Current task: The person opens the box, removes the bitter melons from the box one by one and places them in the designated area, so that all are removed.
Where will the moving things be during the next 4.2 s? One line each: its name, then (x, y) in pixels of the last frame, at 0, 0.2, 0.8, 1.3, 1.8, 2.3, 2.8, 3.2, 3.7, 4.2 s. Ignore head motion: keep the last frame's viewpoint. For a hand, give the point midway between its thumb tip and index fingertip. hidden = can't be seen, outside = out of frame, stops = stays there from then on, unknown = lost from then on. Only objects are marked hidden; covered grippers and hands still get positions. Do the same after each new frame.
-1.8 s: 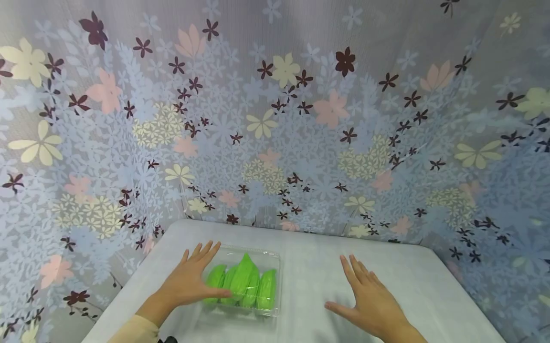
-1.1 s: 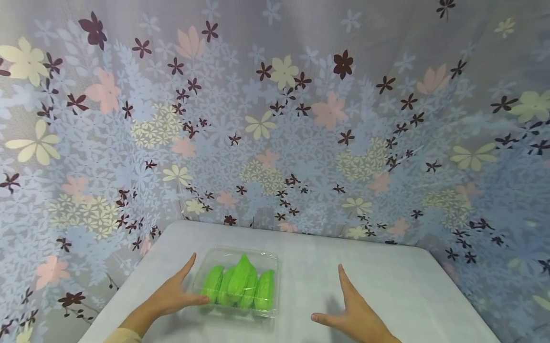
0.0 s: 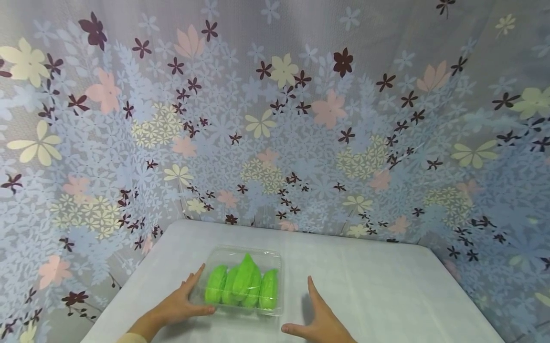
right hand: (305, 295) (301, 295) (291, 297) (288, 297) (288, 295) (288, 294) (290, 291) (293, 293) (295, 287) (290, 283)

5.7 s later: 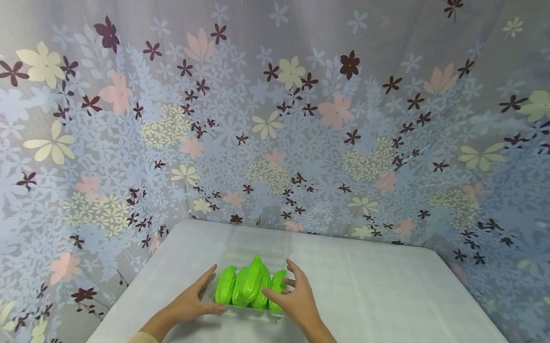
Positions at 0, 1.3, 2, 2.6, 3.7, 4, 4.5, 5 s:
green bitter melon: (253, 277) (251, 277) (248, 274) (249, 274) (297, 269) (318, 274) (334, 284) (335, 286)
right hand: (282, 270) (257, 261) (252, 268) (252, 267) (302, 257) (321, 262) (338, 273) (341, 274)

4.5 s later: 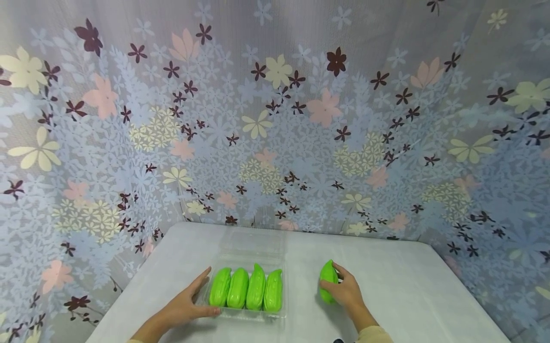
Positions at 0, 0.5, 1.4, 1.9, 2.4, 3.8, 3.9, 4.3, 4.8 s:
right hand: (333, 270) (336, 271) (329, 254) (314, 251) (297, 252) (267, 263) (266, 264) (263, 266) (257, 270)

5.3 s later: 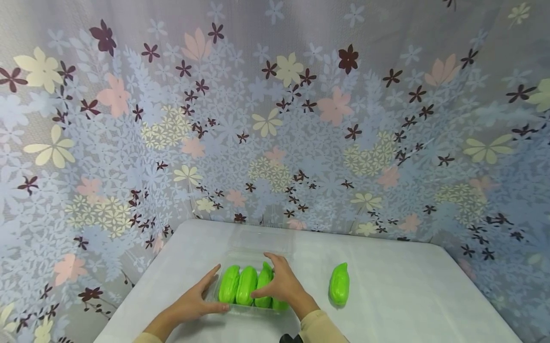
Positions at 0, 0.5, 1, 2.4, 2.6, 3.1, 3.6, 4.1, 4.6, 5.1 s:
green bitter melon: (264, 285) (264, 284) (263, 281) (278, 268) (287, 266) (314, 267) (338, 270) (357, 282) (357, 287) (358, 287)
right hand: (265, 271) (264, 278) (264, 276) (280, 263) (288, 263) (314, 264) (339, 266) (357, 275) stops

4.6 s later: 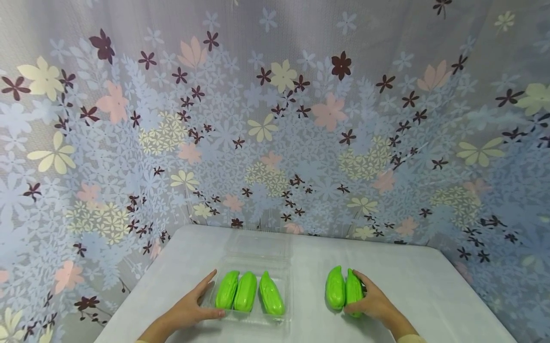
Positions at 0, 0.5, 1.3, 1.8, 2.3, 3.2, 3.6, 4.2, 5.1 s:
right hand: (354, 287) (355, 284) (363, 276) (354, 266) (340, 259) (305, 266) (292, 267) (279, 271) (264, 284)

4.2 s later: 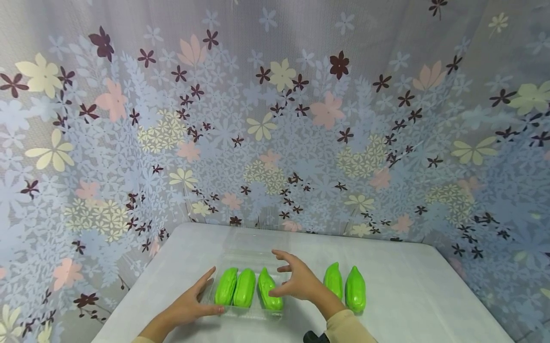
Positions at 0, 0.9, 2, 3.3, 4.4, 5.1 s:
green bitter melon: (270, 291) (268, 288) (263, 284) (301, 272) (318, 282) (320, 285)
right hand: (277, 268) (263, 281) (265, 276) (304, 263) (320, 275) (319, 261)

